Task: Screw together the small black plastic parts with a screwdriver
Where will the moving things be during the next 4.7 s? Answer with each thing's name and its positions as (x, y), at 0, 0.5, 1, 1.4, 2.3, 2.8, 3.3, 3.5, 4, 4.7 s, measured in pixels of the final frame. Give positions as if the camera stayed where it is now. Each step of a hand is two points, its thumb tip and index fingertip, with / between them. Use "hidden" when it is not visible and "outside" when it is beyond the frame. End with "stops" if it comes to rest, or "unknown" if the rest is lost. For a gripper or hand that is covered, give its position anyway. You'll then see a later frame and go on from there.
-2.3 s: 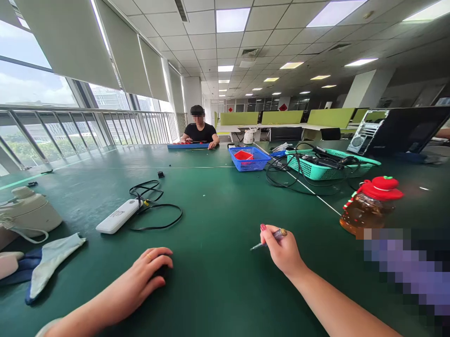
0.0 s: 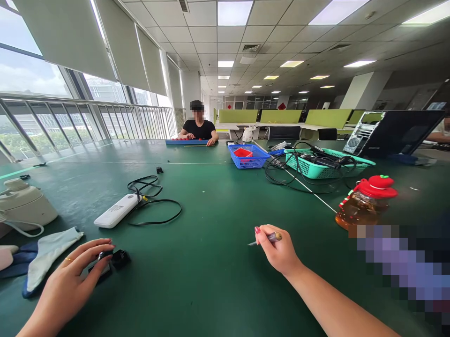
small screwdriver with clear handle: (266, 240) (266, 240) (266, 239) (265, 239) (266, 240) (325, 198) (275, 227) (275, 230) (275, 235) (274, 238)
small black insert with metal contacts: (105, 255) (103, 253) (108, 251) (108, 248) (108, 247) (108, 246) (111, 248) (115, 254) (119, 254) (122, 252)
left hand: (109, 257)/(111, 249) (109, 255)/(110, 246) (108, 253)/(114, 242) (108, 253)/(114, 238) (102, 253)/(111, 245) (105, 253)/(112, 238) (106, 253)/(113, 237) (115, 258)/(121, 238) (118, 258)/(121, 242) (121, 254)/(125, 242)
right hand: (257, 228)/(264, 248) (257, 228)/(263, 248) (257, 228)/(264, 248) (257, 229)/(264, 249) (256, 228)/(262, 248) (316, 187)/(308, 196) (269, 208)/(270, 232) (269, 211)/(271, 235) (268, 219)/(271, 243) (266, 221)/(271, 246)

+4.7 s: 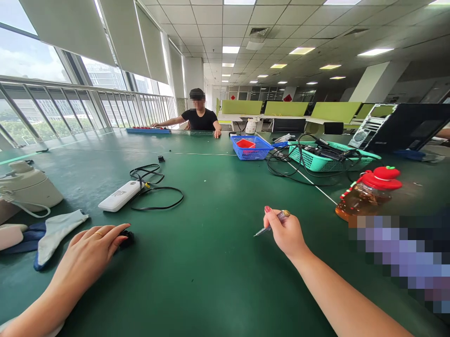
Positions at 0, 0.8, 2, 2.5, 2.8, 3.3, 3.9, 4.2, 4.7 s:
black plastic housing: (127, 239) (127, 238) (123, 249) (123, 249) (123, 249) (125, 247) (127, 248) (155, 232) (229, 221)
flat black plastic cover: hidden hidden hidden (102, 259) (91, 267) (119, 245) hidden hidden hidden
left hand: (124, 235)/(128, 225) (126, 238)/(131, 230) (98, 256)/(108, 237) (99, 261)/(108, 244) (84, 270)/(94, 257) (119, 247)/(126, 231) (127, 252)/(132, 236) (157, 240)/(160, 226) (229, 226)/(233, 216)
right hand: (267, 207)/(270, 231) (269, 206)/(271, 230) (267, 206)/(270, 230) (267, 207)/(269, 232) (267, 208)/(270, 232) (267, 209)/(269, 234) (267, 209)/(270, 234) (266, 210)/(269, 235) (261, 215)/(265, 237)

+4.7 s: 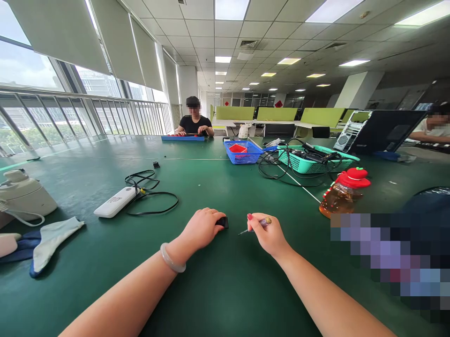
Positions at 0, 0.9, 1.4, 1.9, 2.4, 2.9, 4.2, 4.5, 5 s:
small screwdriver with clear handle: (256, 227) (236, 243) (234, 247) (234, 247) (232, 244) (235, 241) (230, 235) (224, 234) (225, 241)
right hand: (248, 215)/(253, 235) (226, 243)/(229, 245) (224, 245)/(229, 247) (225, 248)/(229, 249) (225, 247)/(227, 247) (227, 244)/(228, 243) (235, 234)/(219, 230) (232, 239)/(213, 238) (225, 245)/(216, 241)

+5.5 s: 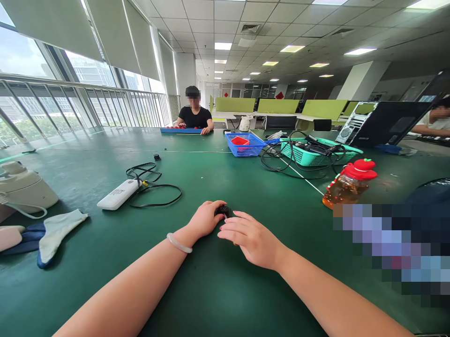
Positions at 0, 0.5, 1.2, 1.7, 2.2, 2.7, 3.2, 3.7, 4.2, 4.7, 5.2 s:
small screwdriver with clear handle: (231, 230) (232, 231) (237, 227) (232, 230) (234, 229) (237, 225) (245, 213) (240, 215) (245, 212) (241, 215) (240, 217)
right hand: (236, 235)/(219, 236) (233, 232)/(228, 235) (229, 232)/(235, 228) (233, 232)/(227, 234) (238, 230)/(227, 234) (233, 227)/(234, 227) (241, 213)/(245, 213) (244, 216)/(238, 216) (247, 212)/(244, 211) (244, 216)/(240, 215) (241, 217)/(238, 217)

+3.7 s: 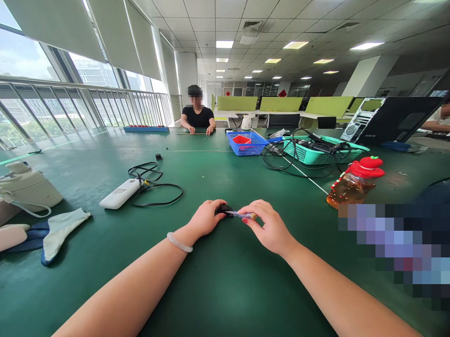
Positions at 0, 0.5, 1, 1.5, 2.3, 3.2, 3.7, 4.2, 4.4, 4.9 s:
small screwdriver with clear handle: (241, 214) (246, 211) (242, 215) (241, 217) (245, 211) (241, 217) (241, 217) (250, 203) stops
right hand: (245, 215)/(239, 215) (248, 211)/(245, 210) (245, 215)/(241, 214) (242, 217)/(239, 216) (247, 211)/(246, 209) (241, 217)/(240, 218) (242, 219)/(239, 219) (253, 201)/(256, 197) (255, 199)/(261, 196) (256, 199)/(261, 197)

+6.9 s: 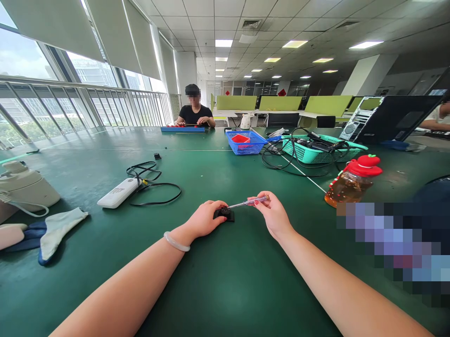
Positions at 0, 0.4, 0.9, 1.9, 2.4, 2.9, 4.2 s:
small screwdriver with clear handle: (250, 202) (249, 202) (249, 203) (251, 203) (252, 208) (251, 211) (248, 215)
small black insert with metal contacts: hidden hidden hidden hidden (231, 225) (245, 220) (245, 220)
right hand: (253, 199)/(259, 198) (252, 199)/(257, 199) (251, 199)/(252, 201) (254, 196)/(256, 199) (254, 196)/(257, 202) (252, 207)/(253, 211) (246, 214)/(245, 216)

